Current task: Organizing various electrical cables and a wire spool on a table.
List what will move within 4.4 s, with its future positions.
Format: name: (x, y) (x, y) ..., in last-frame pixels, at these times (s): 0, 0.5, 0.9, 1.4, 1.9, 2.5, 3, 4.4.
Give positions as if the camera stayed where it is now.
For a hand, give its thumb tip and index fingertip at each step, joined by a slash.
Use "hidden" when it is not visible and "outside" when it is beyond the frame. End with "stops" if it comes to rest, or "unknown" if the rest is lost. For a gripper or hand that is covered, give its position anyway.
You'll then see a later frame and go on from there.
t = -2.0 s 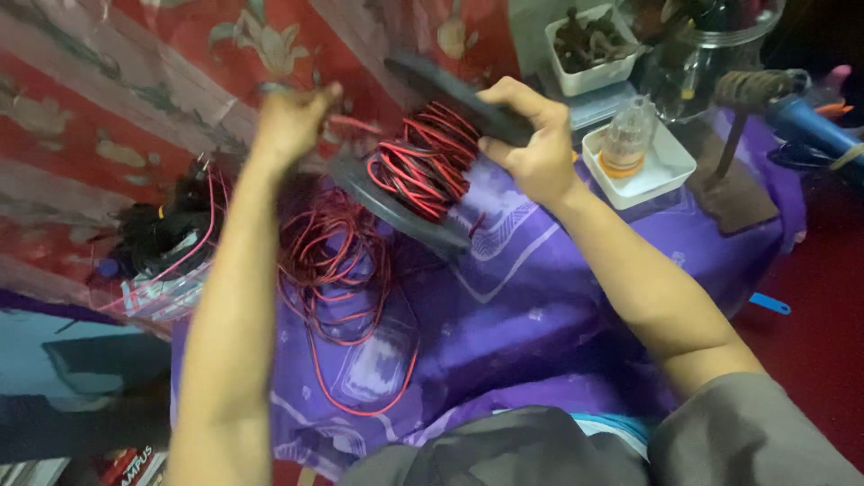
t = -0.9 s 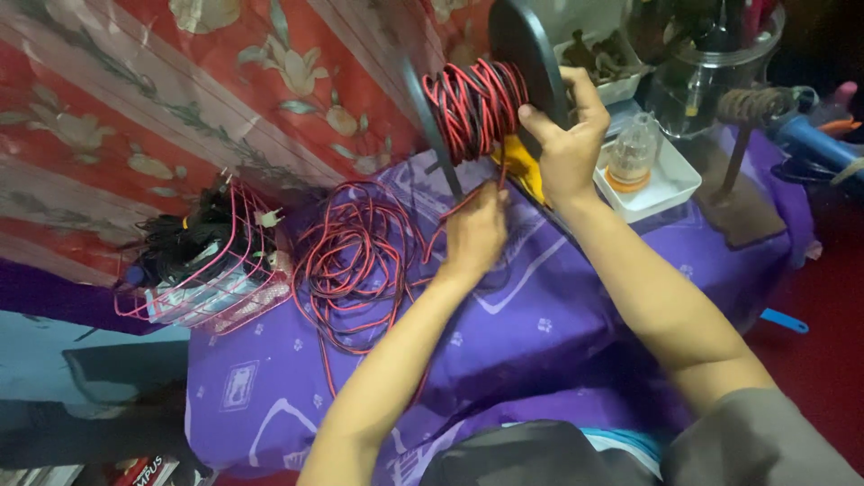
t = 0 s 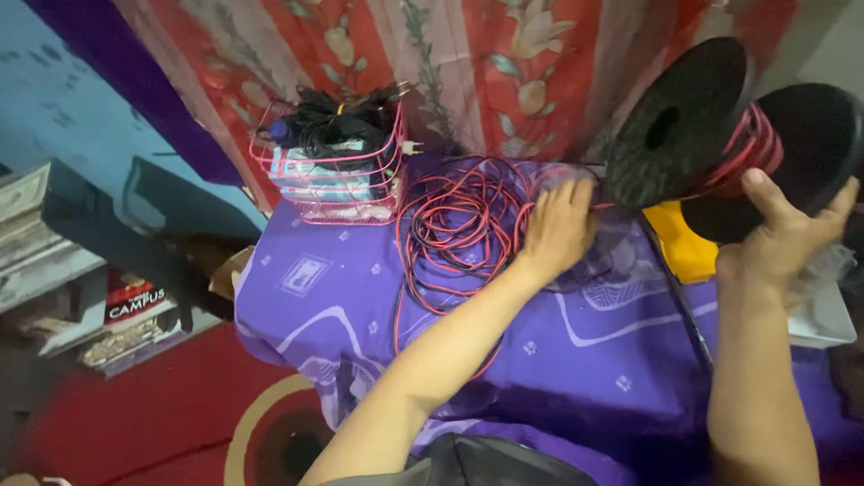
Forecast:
black spool of red and black wire: (736, 146) (770, 141) (739, 138) (727, 142) (655, 155) (664, 156) (595, 199) (592, 194)
loose tangled red and black wire: (462, 232) (470, 243) (446, 239) (450, 239) (438, 230) (457, 234) (449, 236) (471, 223)
left hand: (592, 214)/(591, 184) (449, 131)/(462, 157) (372, 184)/(375, 214) (287, 241)/(286, 247) (572, 264)/(524, 236) (533, 221)/(523, 230) (517, 166)/(511, 151) (578, 88)/(544, 88)
right hand: (744, 180)/(846, 151) (781, 178)/(812, 156) (759, 174)/(823, 154) (783, 164)/(766, 134) (702, 175)/(744, 144) (753, 160)/(760, 121) (666, 203)/(679, 170) (630, 199)/(653, 179)

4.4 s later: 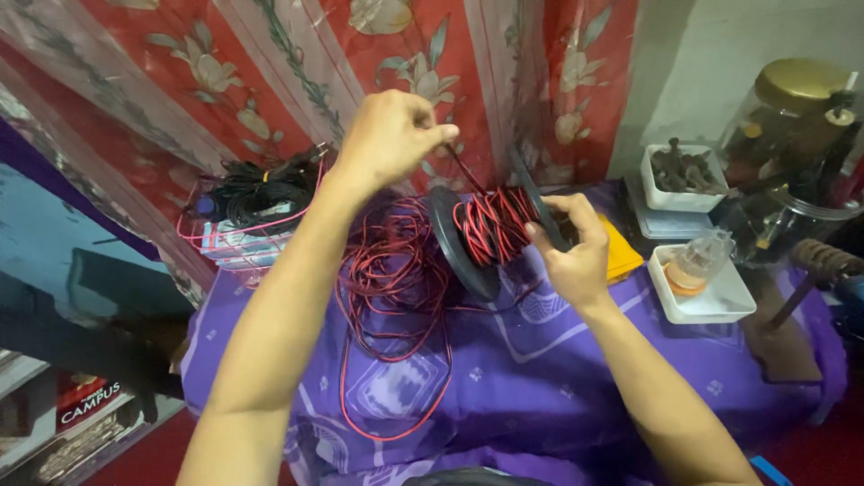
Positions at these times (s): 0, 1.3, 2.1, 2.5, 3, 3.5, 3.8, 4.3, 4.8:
black spool of red and black wire: (495, 225) (499, 243) (525, 206) (519, 221) (484, 267) (519, 215) (533, 208) (504, 236) (492, 212)
loose tangled red and black wire: (394, 270) (384, 295) (388, 290) (385, 279) (384, 292) (393, 293) (396, 292) (392, 279) (396, 266)
left hand: (458, 139)/(432, 141) (430, 187)/(404, 193) (547, 284)/(541, 265) (504, 280)/(505, 250) (458, 189)/(440, 197) (565, 264)/(553, 225) (554, 278)/(548, 271) (459, 212)/(449, 205) (533, 217)/(523, 212)
right hand: (528, 225)/(542, 204) (539, 237)/(549, 210) (564, 209)/(581, 207) (590, 207)/(583, 183) (525, 252)/(533, 231) (561, 220)/(573, 206) (575, 226)/(590, 194) (562, 242)/(563, 202) (553, 238)/(555, 205)

